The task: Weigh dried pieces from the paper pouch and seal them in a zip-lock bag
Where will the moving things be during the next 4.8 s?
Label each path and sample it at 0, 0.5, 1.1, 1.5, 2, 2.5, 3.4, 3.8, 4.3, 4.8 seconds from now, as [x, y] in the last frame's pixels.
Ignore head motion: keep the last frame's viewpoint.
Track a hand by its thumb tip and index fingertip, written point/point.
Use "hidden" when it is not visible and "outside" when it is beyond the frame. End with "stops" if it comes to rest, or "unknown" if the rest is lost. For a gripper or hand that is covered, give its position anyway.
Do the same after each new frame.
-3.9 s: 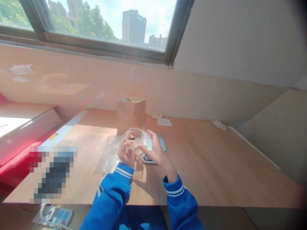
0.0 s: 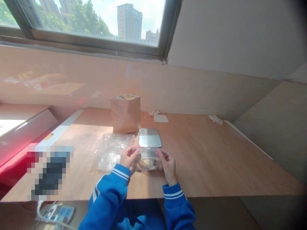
clear zip-lock bag with dried pieces: [148, 160] [148, 161] [148, 162] [148, 162] [148, 163] [147, 165] [146, 166] [146, 166] [146, 168] [180, 144]
left hand: [140, 150]/[139, 149] [141, 151]/[139, 150] [142, 151]/[141, 151] [145, 153]/[144, 153] [145, 153]/[144, 153] [146, 154]/[145, 154] [145, 153]/[144, 155] [139, 147]/[142, 155] [130, 143]/[140, 154] [134, 144]/[142, 154]
right hand: [159, 151]/[157, 151] [158, 152]/[157, 152] [156, 152]/[156, 154] [153, 155]/[152, 155] [152, 155]/[152, 156] [150, 155]/[150, 156] [152, 153]/[149, 156] [156, 150]/[152, 156] [165, 149]/[157, 156] [193, 129]/[189, 139]

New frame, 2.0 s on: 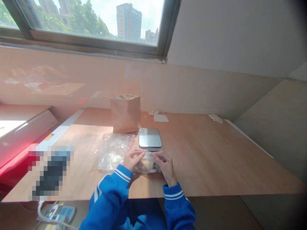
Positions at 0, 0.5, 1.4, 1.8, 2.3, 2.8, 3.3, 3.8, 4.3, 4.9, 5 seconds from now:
clear zip-lock bag with dried pieces: [148, 163] [147, 165] [147, 166] [146, 166] [146, 168] [180, 143] [181, 146] [182, 136] stops
brown paper pouch: [126, 114] [126, 114] [126, 114] [126, 114] [126, 114] [126, 114] [126, 114] [125, 115] [129, 126] [130, 130] [130, 130]
left hand: [145, 153]/[145, 153] [146, 153]/[145, 154] [145, 152]/[144, 155] [139, 147]/[143, 155] [130, 142]/[140, 154] [134, 144]/[143, 154] [122, 128]/[106, 120] [122, 131]/[117, 125] [121, 130]/[118, 126] [118, 126]/[121, 125] [118, 127]/[121, 125]
right hand: [153, 155]/[152, 155] [151, 155]/[151, 156] [153, 153]/[149, 156] [156, 150]/[152, 156] [166, 149]/[157, 156] [194, 129]/[189, 138] [171, 151]/[176, 142] [166, 129]/[168, 122] [134, 135]/[131, 131] [127, 139]/[126, 127] unknown

